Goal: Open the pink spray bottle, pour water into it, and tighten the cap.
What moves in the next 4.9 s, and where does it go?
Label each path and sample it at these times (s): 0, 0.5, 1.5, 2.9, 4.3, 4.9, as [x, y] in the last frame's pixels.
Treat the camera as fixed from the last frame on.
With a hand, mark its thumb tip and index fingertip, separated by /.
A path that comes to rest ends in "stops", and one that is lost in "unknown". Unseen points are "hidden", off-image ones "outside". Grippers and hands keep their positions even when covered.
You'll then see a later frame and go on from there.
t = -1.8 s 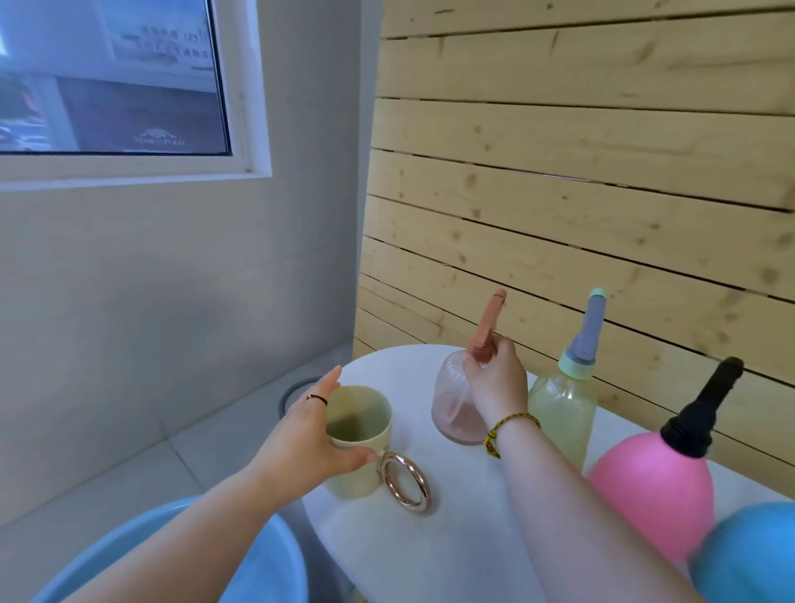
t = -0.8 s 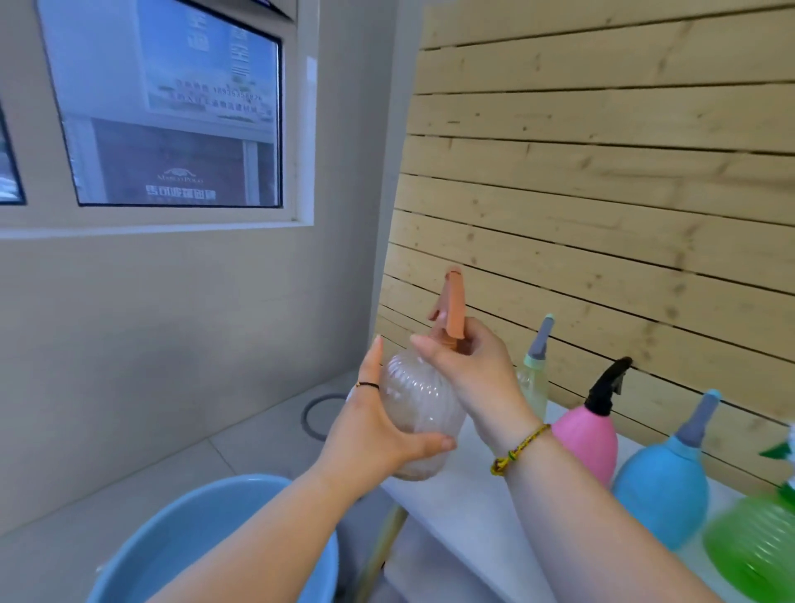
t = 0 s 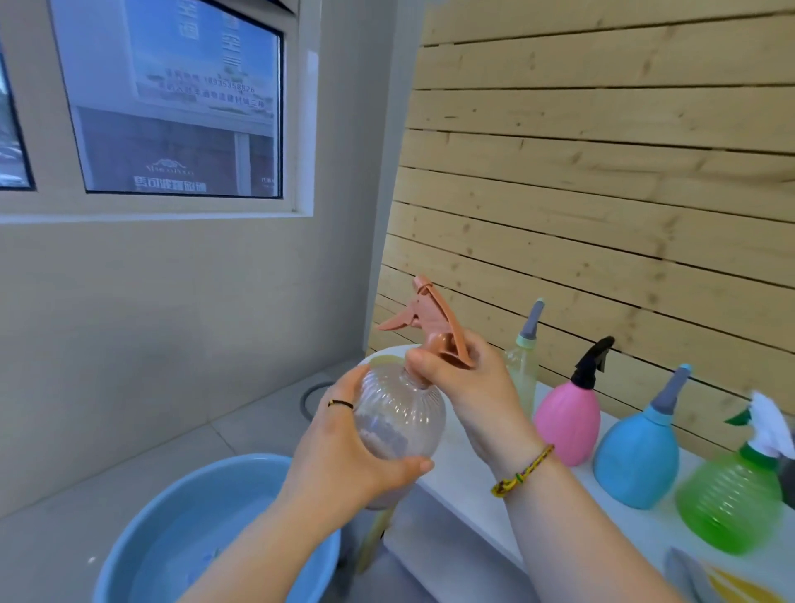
clear pink ribbed bottle: [399, 423] [396, 438] [372, 449] [331, 445] [158, 521] [164, 581]
salmon pink trigger spray cap: [430, 320] [403, 324] [463, 259] [466, 442] [452, 440] hidden
cream mug with gold ring handle: [384, 362] [384, 362] [384, 362] [384, 362] [263, 492] [256, 545]
left hand: [434, 463]/[382, 361] [421, 472]/[392, 380] [398, 481]/[375, 391] [352, 462]/[331, 397] [178, 525]/[161, 470] [181, 580]/[170, 531]
right hand: [401, 355]/[425, 353] [398, 363]/[412, 353] [461, 293]/[458, 283] [476, 421]/[481, 412] [297, 483]/[300, 489] [277, 552]/[281, 562]

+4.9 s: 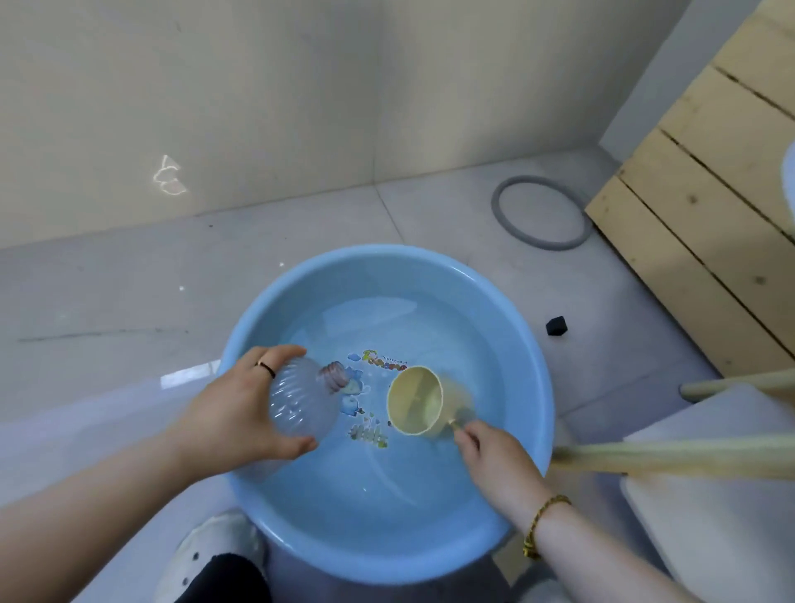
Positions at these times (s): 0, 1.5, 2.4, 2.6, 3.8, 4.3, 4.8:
clear pink ribbed bottle: [298, 404] [290, 419] stops
cream mug with gold ring handle: [426, 402] [410, 385] [376, 365] [375, 363] [367, 359] [363, 358] [360, 356]
left hand: [314, 451]/[311, 337] [301, 469]/[303, 352] stops
right hand: [454, 423]/[461, 448] [446, 401]/[447, 434] [423, 393]/[430, 429] [420, 392]/[430, 426] [410, 402]/[436, 440] [407, 398]/[437, 432] [407, 393]/[429, 425]

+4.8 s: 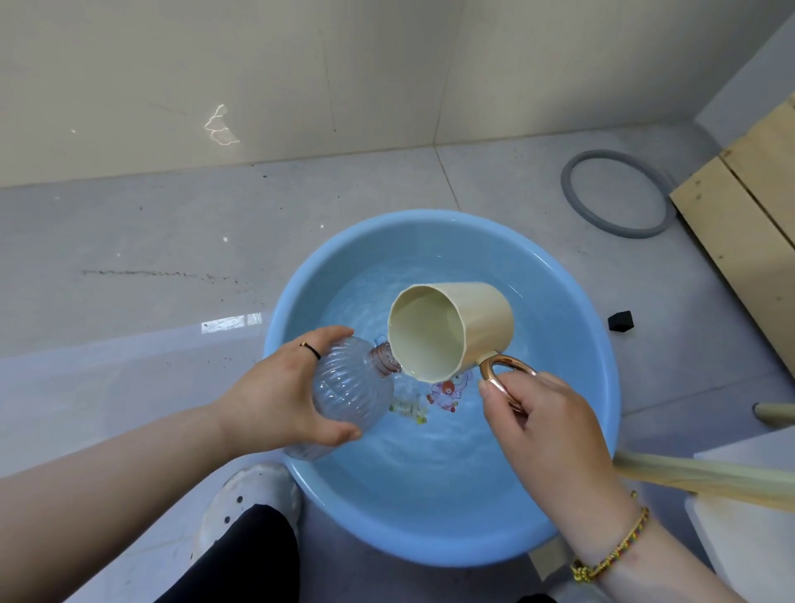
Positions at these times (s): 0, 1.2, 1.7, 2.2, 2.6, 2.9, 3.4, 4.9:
cream mug with gold ring handle: [450, 329] [450, 323] [450, 321] [448, 316] [443, 310] [447, 298] [454, 282] [501, 394]
right hand: [478, 375]/[508, 416] [481, 379]/[510, 410] [485, 377]/[501, 414] [483, 374]/[494, 406] [480, 370]/[490, 397] [489, 355]/[499, 386] [491, 352]/[500, 365] [512, 401]/[512, 402]

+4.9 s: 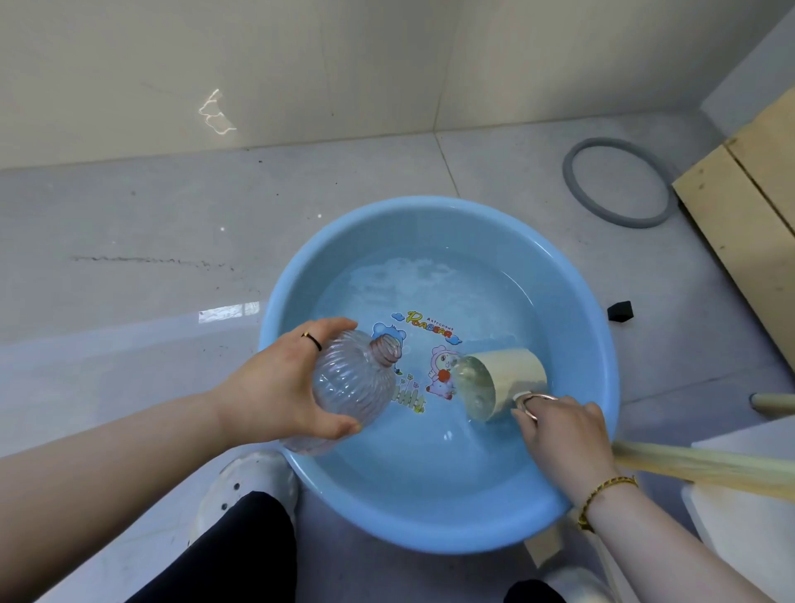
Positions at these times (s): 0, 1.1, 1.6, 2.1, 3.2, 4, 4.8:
cream mug with gold ring handle: [499, 383] [442, 325] [446, 323] [446, 322] [445, 315] [447, 311] [445, 305]
right hand: [510, 390]/[510, 392] [489, 364]/[487, 400] [482, 362]/[496, 388] [489, 370]/[510, 413] [489, 362]/[500, 398] [487, 360]/[500, 398] [485, 356]/[493, 385]

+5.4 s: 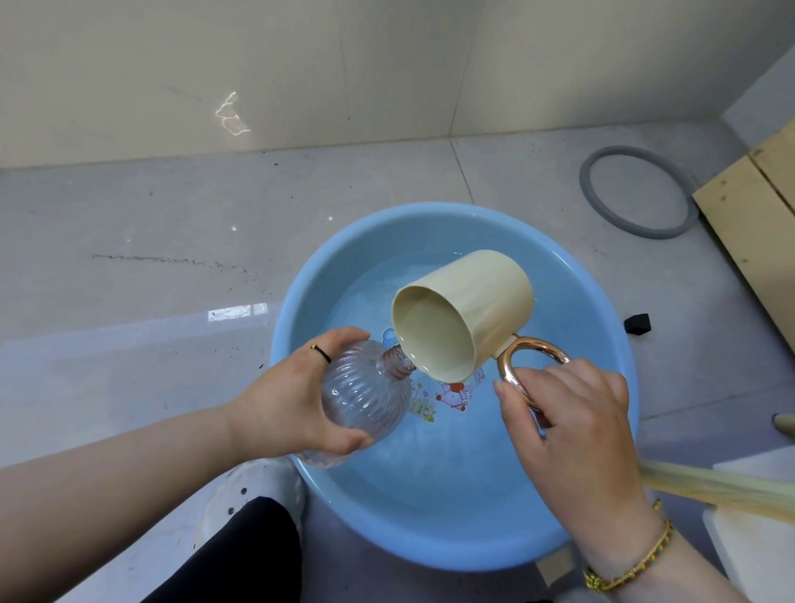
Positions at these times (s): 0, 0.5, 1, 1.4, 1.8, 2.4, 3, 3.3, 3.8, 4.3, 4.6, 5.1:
cream mug with gold ring handle: [463, 315] [460, 313] [459, 309] [457, 308] [454, 304] [454, 304] [449, 303] [447, 303] [501, 325] [526, 371] [514, 357] [471, 314]
right hand: [504, 369]/[509, 398] [502, 367]/[508, 396] [502, 367]/[508, 395] [502, 364]/[505, 389] [502, 362]/[502, 387] [492, 371]/[499, 394] [485, 374]/[494, 379] [483, 376]/[492, 382] [526, 375]/[537, 412] [542, 432]/[555, 446] [538, 384]/[550, 431] [518, 366]/[520, 390]

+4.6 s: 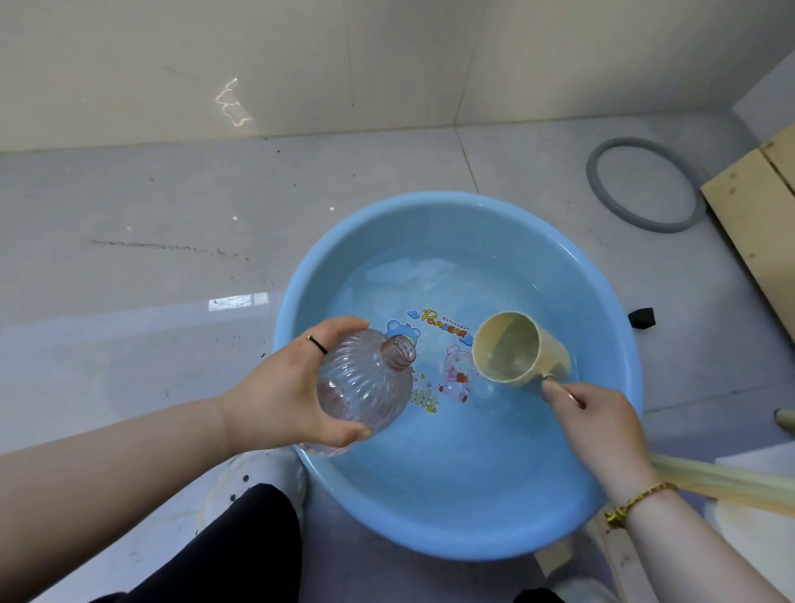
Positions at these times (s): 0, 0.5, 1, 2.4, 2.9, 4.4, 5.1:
cream mug with gold ring handle: [518, 349] [477, 305] [461, 307] [459, 297] [459, 294] [454, 291] [418, 310]
left hand: [368, 439]/[379, 333] [369, 438]/[379, 329] [369, 440]/[380, 330] [366, 440]/[379, 330] [364, 440]/[377, 331] [363, 439]/[374, 332] [353, 445]/[360, 328]
right hand: [542, 376]/[553, 424] [525, 357]/[525, 382] [509, 358]/[518, 396] [507, 353]/[513, 380] [505, 354]/[512, 375] [500, 355]/[509, 370] [422, 371]/[404, 394]

